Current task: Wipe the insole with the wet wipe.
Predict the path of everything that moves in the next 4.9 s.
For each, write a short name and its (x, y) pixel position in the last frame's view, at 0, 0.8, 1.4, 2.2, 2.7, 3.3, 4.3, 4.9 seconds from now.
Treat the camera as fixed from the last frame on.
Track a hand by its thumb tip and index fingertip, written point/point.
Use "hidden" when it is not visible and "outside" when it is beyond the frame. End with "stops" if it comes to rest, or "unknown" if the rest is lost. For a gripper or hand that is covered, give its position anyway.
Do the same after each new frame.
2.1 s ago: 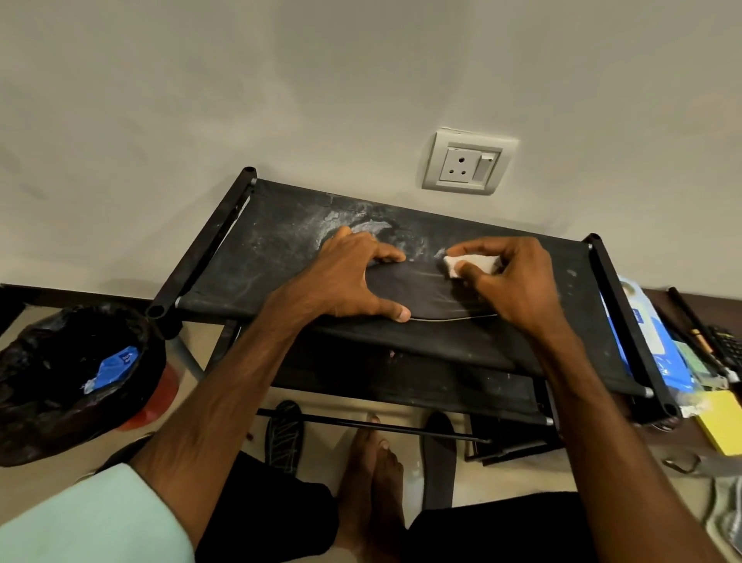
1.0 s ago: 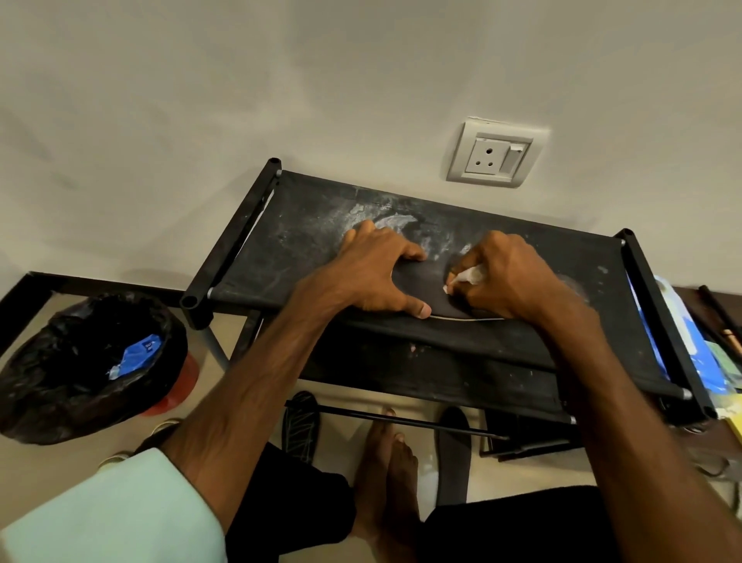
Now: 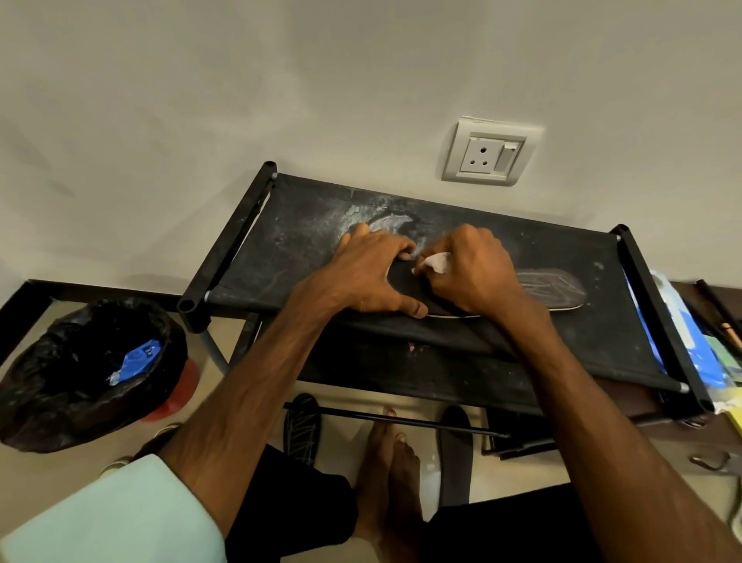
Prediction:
white wet wipe: (437, 262) (500, 258) (470, 287) (455, 259) (452, 257) (461, 264) (465, 290) (509, 272)
left hand: (427, 308)/(414, 245) (423, 306)/(421, 245) (438, 312)/(431, 249) (437, 312)/(430, 256) (438, 313)/(430, 256) (438, 314)/(430, 253) (440, 312)/(431, 251) (425, 312)/(420, 249)
right hand: (421, 272)/(417, 263) (480, 259)/(479, 259) (455, 302)/(449, 294) (441, 272)/(443, 257) (441, 268)/(439, 258) (451, 274)/(457, 266) (452, 302)/(441, 298) (486, 269)/(490, 270)

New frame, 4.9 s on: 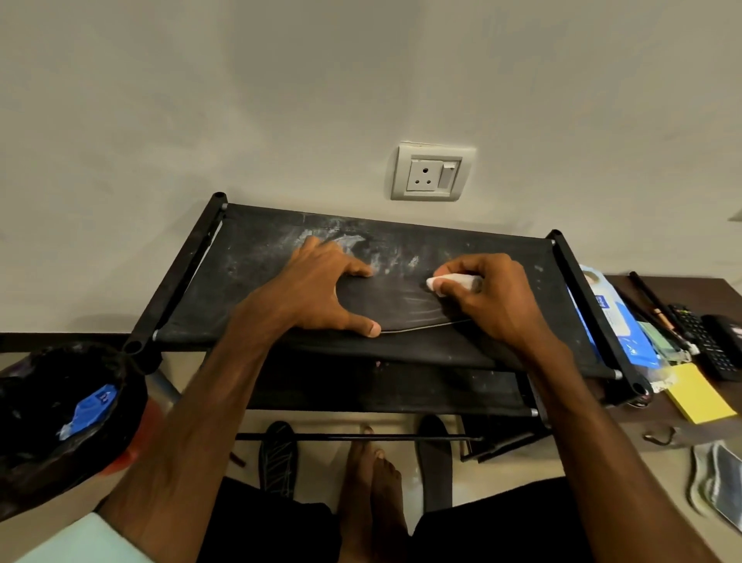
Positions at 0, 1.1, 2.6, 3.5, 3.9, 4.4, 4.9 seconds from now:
white wet wipe: (457, 282) (431, 316) (412, 312) (438, 302) (422, 305) (432, 319) (417, 298)
left hand: (381, 329)/(373, 268) (401, 331)/(392, 273) (401, 332)/(391, 273) (404, 324)/(396, 268) (404, 327)/(395, 271) (405, 328)/(396, 273) (404, 328)/(395, 277)
right hand: (435, 281)/(439, 282) (422, 323)/(406, 321) (400, 327)/(393, 317) (423, 299)/(424, 296) (406, 309)/(410, 310) (421, 322)/(415, 322) (409, 303)/(404, 302)

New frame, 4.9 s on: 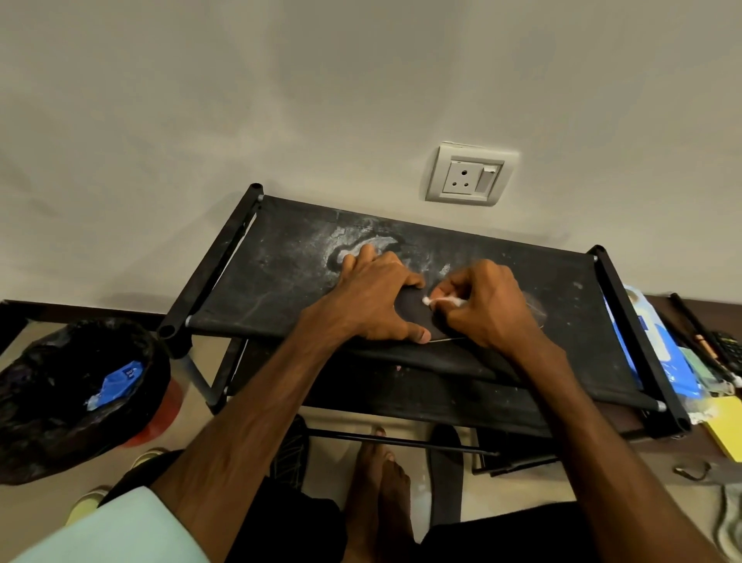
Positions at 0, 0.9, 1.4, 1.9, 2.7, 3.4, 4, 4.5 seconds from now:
white wet wipe: (448, 302) (464, 319) (470, 312) (455, 293) (453, 324) (448, 329) (463, 298) (443, 300)
right hand: (439, 307)/(434, 305) (447, 325)/(446, 323) (459, 312)/(451, 310) (449, 298)/(440, 288) (447, 325)/(437, 321) (438, 332)/(427, 330) (458, 304)/(448, 296) (434, 302)/(425, 297)

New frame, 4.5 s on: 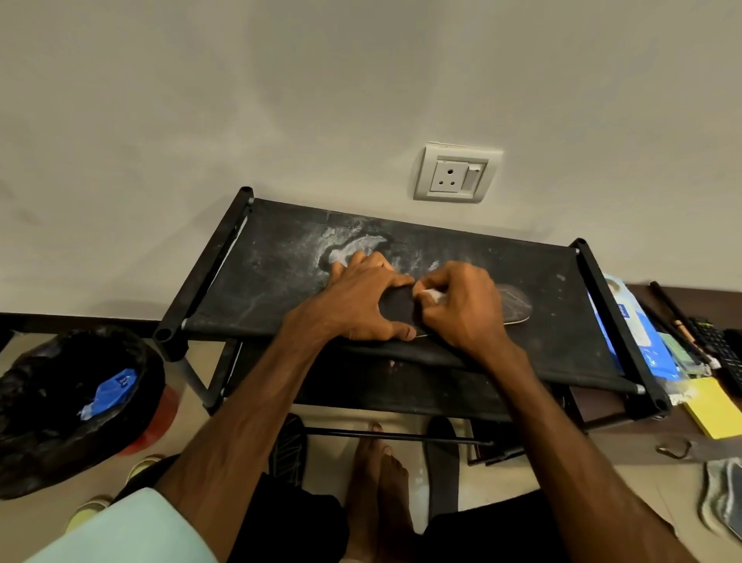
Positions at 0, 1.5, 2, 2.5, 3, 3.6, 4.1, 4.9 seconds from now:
white wet wipe: (434, 296) (453, 301) (442, 294) (435, 289) (441, 285) (471, 300) (448, 323) (435, 323)
left hand: (415, 328)/(415, 276) (432, 331)/(427, 280) (430, 332)/(419, 271) (426, 331)/(415, 263) (428, 331)/(414, 260) (429, 331)/(416, 265) (418, 333)/(420, 266) (418, 336)/(422, 272)
right hand: (425, 299)/(416, 294) (443, 303)/(439, 295) (435, 299)/(434, 288) (429, 294)/(423, 288) (436, 287)/(428, 283) (456, 295)/(456, 291) (442, 326)/(428, 325) (437, 326)/(426, 325)

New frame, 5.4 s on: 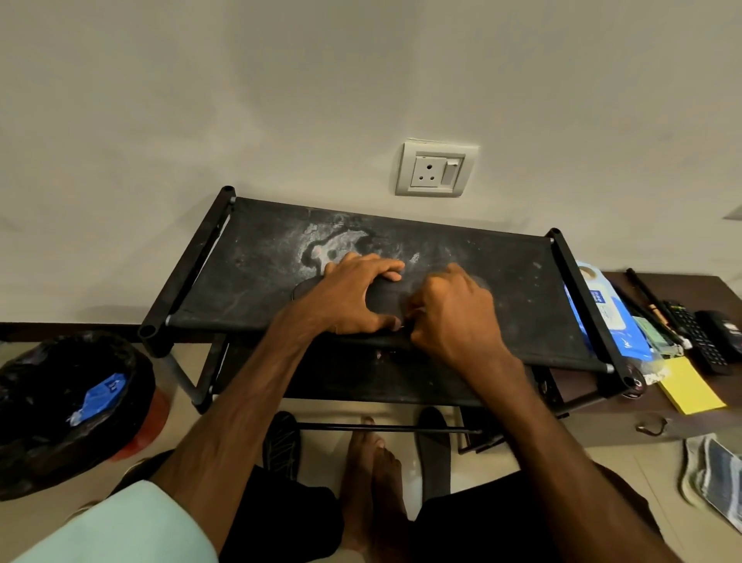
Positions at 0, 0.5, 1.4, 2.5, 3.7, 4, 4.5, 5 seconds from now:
white wet wipe: (420, 315) (469, 297) (452, 308) (445, 305) (470, 290) (425, 290) stops
left hand: (400, 326)/(404, 264) (403, 323)/(407, 265) (423, 317)/(418, 274) stops
right hand: (412, 315)/(410, 306) (455, 294)/(453, 290) (441, 313)/(437, 312) (436, 307)/(434, 309) (455, 293)/(455, 293) (416, 293)/(412, 291) stops

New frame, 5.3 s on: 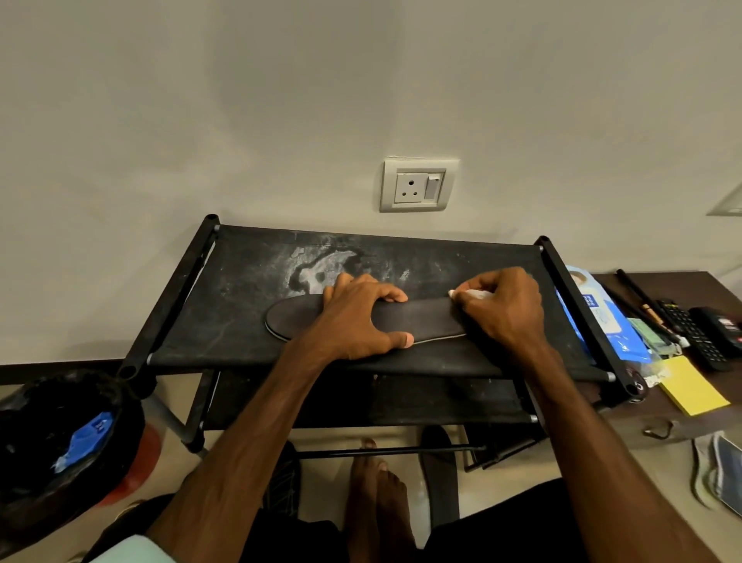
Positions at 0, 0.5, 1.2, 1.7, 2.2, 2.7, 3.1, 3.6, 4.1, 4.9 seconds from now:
white wet wipe: (472, 295) (479, 297) (470, 290) (471, 292) (472, 295) (468, 314) (481, 301) (454, 301) (466, 307) (489, 322)
right hand: (459, 290)/(459, 293) (460, 291)/(464, 292) (459, 295)/(454, 293) (457, 296)/(455, 296) (457, 301)/(454, 300) (459, 315)/(455, 314) (471, 307)/(465, 303) (444, 309)/(438, 299) (452, 310)/(448, 307) (470, 320)/(467, 316)

